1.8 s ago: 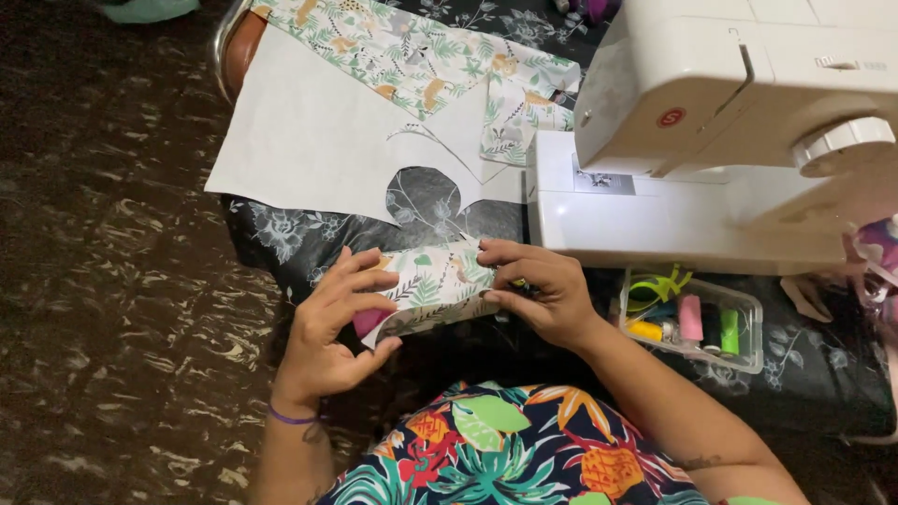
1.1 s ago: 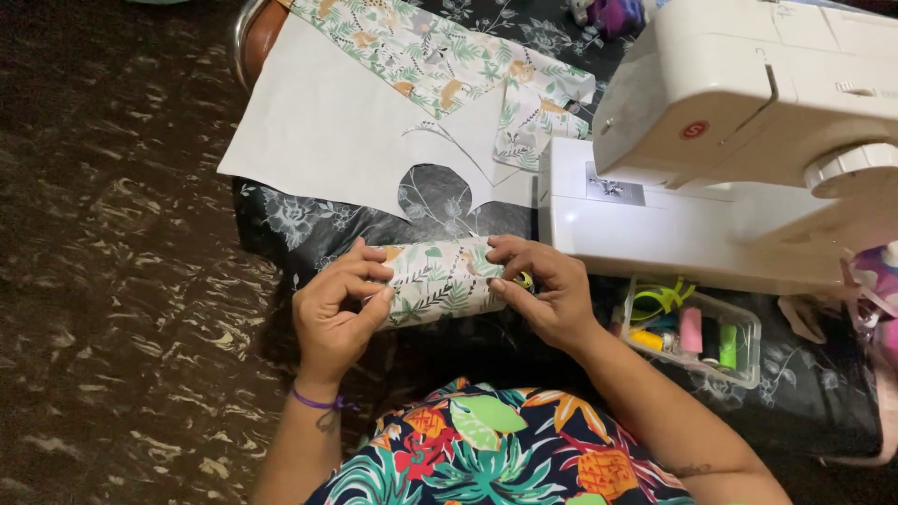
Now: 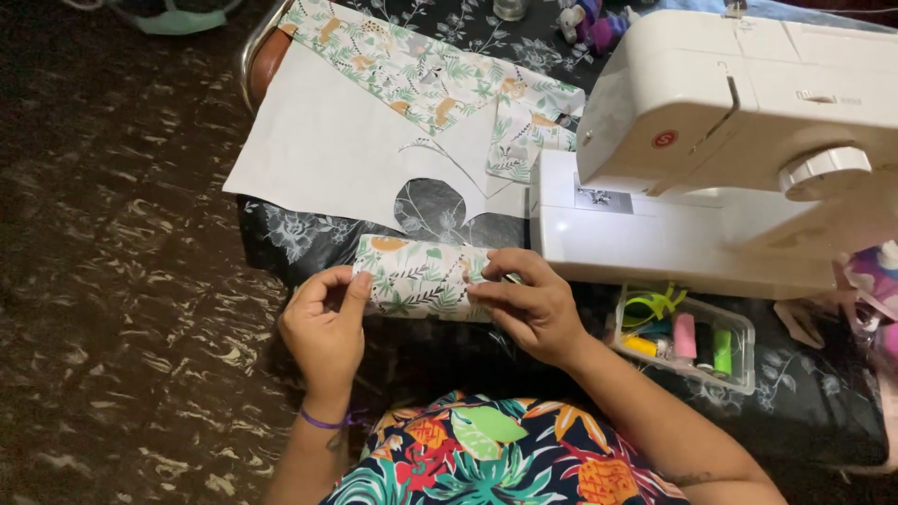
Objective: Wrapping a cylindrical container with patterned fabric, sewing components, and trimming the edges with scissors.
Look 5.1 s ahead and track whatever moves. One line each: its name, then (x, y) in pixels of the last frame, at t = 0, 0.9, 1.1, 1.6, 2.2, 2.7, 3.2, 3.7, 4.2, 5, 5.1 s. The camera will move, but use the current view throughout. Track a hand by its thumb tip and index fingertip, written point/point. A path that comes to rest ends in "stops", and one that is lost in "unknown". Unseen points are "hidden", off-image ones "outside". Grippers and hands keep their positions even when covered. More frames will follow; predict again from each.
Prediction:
leaf-patterned fabric sleeve: (421, 279) (481, 320) (482, 334) (496, 321) (490, 318) (499, 320) (482, 317) (474, 317) (477, 319) (500, 318) (504, 318)
pink cylindrical container: (424, 281) (486, 272) (501, 274) (502, 321) (492, 318) (502, 321) (485, 317) (477, 317) (480, 320) (505, 316) (509, 316)
left hand: (366, 271)/(355, 280) (510, 277)/(502, 279) (522, 307)/(506, 288) (473, 364)/(445, 308) (453, 332)/(453, 298) (455, 335)/(463, 322) (452, 323)/(454, 293) (451, 323)/(456, 309) (453, 334)/(459, 319) (447, 341)/(462, 320) (451, 339)/(466, 321)
right hand: (481, 300)/(473, 292) (492, 325)/(533, 264) (491, 303)/(511, 273) (551, 328)/(575, 283) (532, 331)/(527, 299) (544, 323)/(533, 315) (515, 322)/(506, 300) (501, 313)/(486, 319) (497, 322)/(492, 323) (554, 326)/(540, 322) (565, 323)/(543, 321)

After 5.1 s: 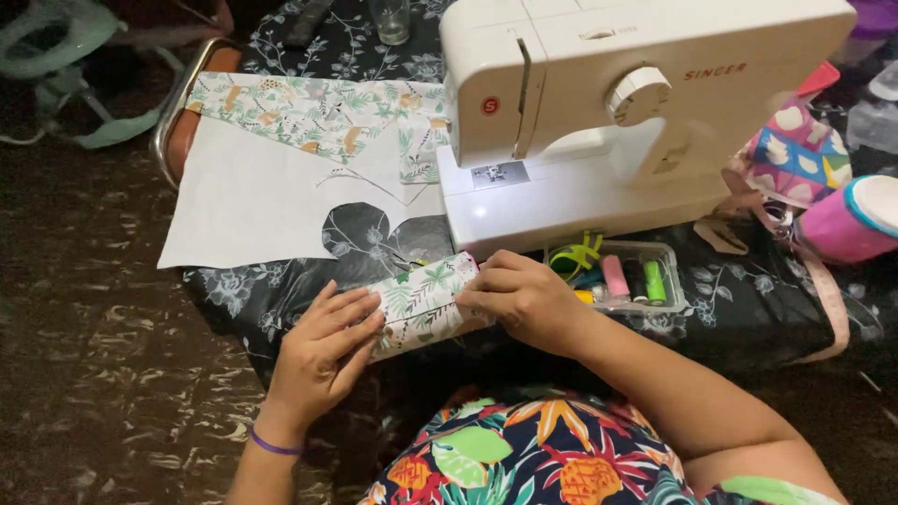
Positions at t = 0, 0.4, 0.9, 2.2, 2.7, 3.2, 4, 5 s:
leaf-patterned fabric sleeve: (420, 304) (444, 292) (446, 302) (349, 337) (389, 328) (388, 317) (404, 385) (452, 370)
pink cylindrical container: (424, 302) (447, 289) (449, 297) (328, 319) (389, 303) (388, 295) (402, 355) (464, 344)
metal scissors: (786, 234) (786, 234) (786, 234) (786, 234) (780, 215) (770, 230) (740, 282) (604, 367)
left hand: (377, 338)/(385, 317) (465, 355)/(424, 245) (424, 355)/(438, 260) (377, 354)/(295, 308) (427, 344)/(333, 278) (426, 342)/(338, 263) (411, 420)/(391, 292) (480, 405)/(451, 289)
right hand: (476, 294)/(457, 297) (472, 301)/(461, 297) (528, 294)/(502, 291) (622, 276)/(614, 258) (755, 247)/(771, 214) (761, 252)/(766, 239) (782, 319)/(749, 287) (663, 401)/(627, 320)

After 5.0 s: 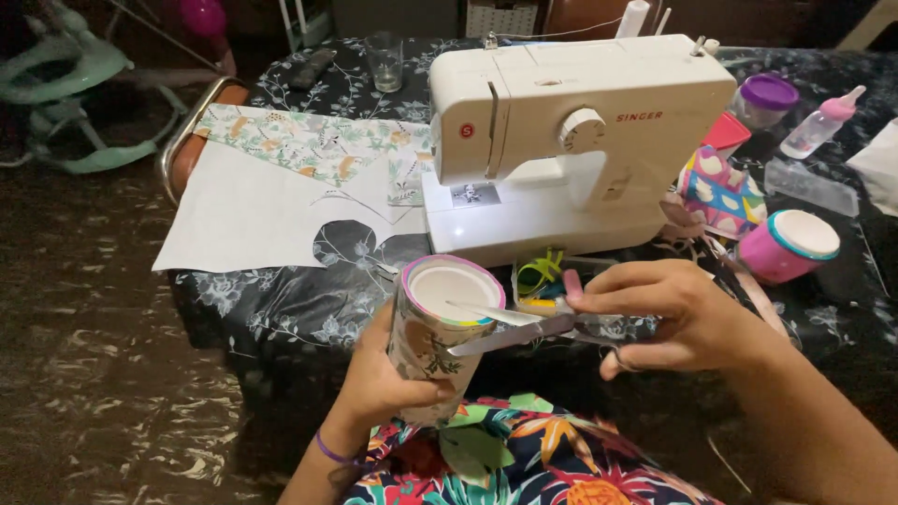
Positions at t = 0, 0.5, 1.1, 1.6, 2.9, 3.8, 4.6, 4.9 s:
leaf-patterned fabric sleeve: (429, 353) (452, 357) (455, 354) (447, 339) (442, 323) (443, 319) (444, 316) (432, 309)
pink cylindrical container: (441, 331) (462, 333) (466, 331) (457, 319) (458, 295) (456, 293) (456, 291) (440, 285)
metal scissors: (550, 327) (543, 333) (552, 336) (555, 332) (531, 318) (532, 321) (528, 316) (554, 280)
left hand: (453, 381)/(431, 287) (468, 386)/(449, 283) (474, 385)/(455, 279) (470, 369)/(433, 266) (483, 345)/(409, 262) (481, 342)/(407, 263) (476, 335)/(403, 268) (464, 331)/(387, 262)
right hand: (605, 375)/(574, 306) (600, 382)/(573, 317) (607, 376)/(583, 326) (598, 374)/(586, 329) (572, 378)/(563, 315) (574, 373)/(565, 325) (574, 356)/(559, 323) (588, 329)/(582, 291)

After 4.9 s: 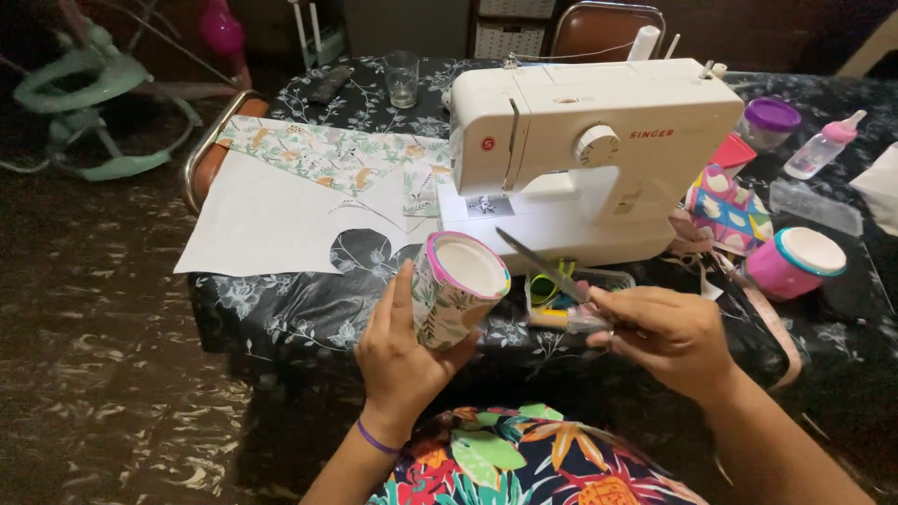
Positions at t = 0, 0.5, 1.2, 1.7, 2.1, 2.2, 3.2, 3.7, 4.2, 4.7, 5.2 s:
leaf-patterned fabric sleeve: (449, 311) (383, 274) (357, 257) (348, 260) (357, 260) (362, 262) (406, 284) (329, 282) (212, 338) (273, 302) (334, 284)
pink cylindrical container: (457, 289) (385, 271) (361, 254) (355, 262) (367, 271) (373, 273) (435, 292) (466, 280) (362, 202) (373, 189) (373, 189)
metal scissors: (568, 286) (722, 340) (705, 325) (693, 315) stops
left hand: (480, 334)/(407, 265) (383, 320)/(359, 245) (337, 306)/(293, 229) (335, 323)/(307, 269) (323, 311)/(319, 271) (326, 311)/(322, 271) (355, 315)/(350, 275) (277, 331)/(272, 284) (153, 394)/(132, 341) (226, 346)/(226, 300) (289, 328)/(288, 285)
right hand: (601, 335)/(595, 297) (724, 367)/(737, 360) (655, 282)/(656, 282) (452, 282)/(420, 265) (442, 286)/(427, 289) (439, 293)/(426, 293) (478, 314)/(464, 301) (510, 285)/(504, 272) (377, 208)/(367, 202) (363, 236)/(350, 209) (432, 274)/(436, 263)

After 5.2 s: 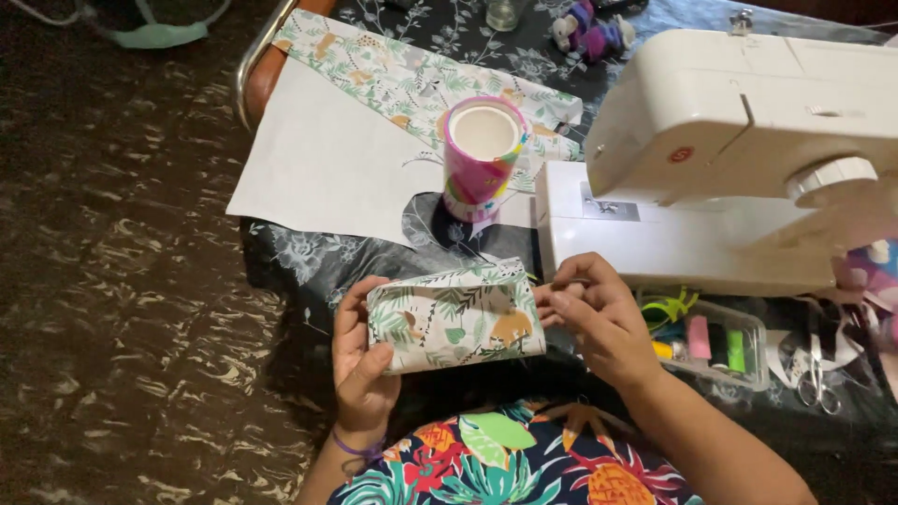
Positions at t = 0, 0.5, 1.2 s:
leaf-patterned fabric sleeve: (455, 320) (522, 326) (529, 326)
left hand: (385, 349)/(378, 282) (467, 367)/(455, 310) (472, 358)/(472, 353)
right hand: (554, 301)/(558, 284) (563, 322)/(583, 316) (564, 314)/(576, 313)

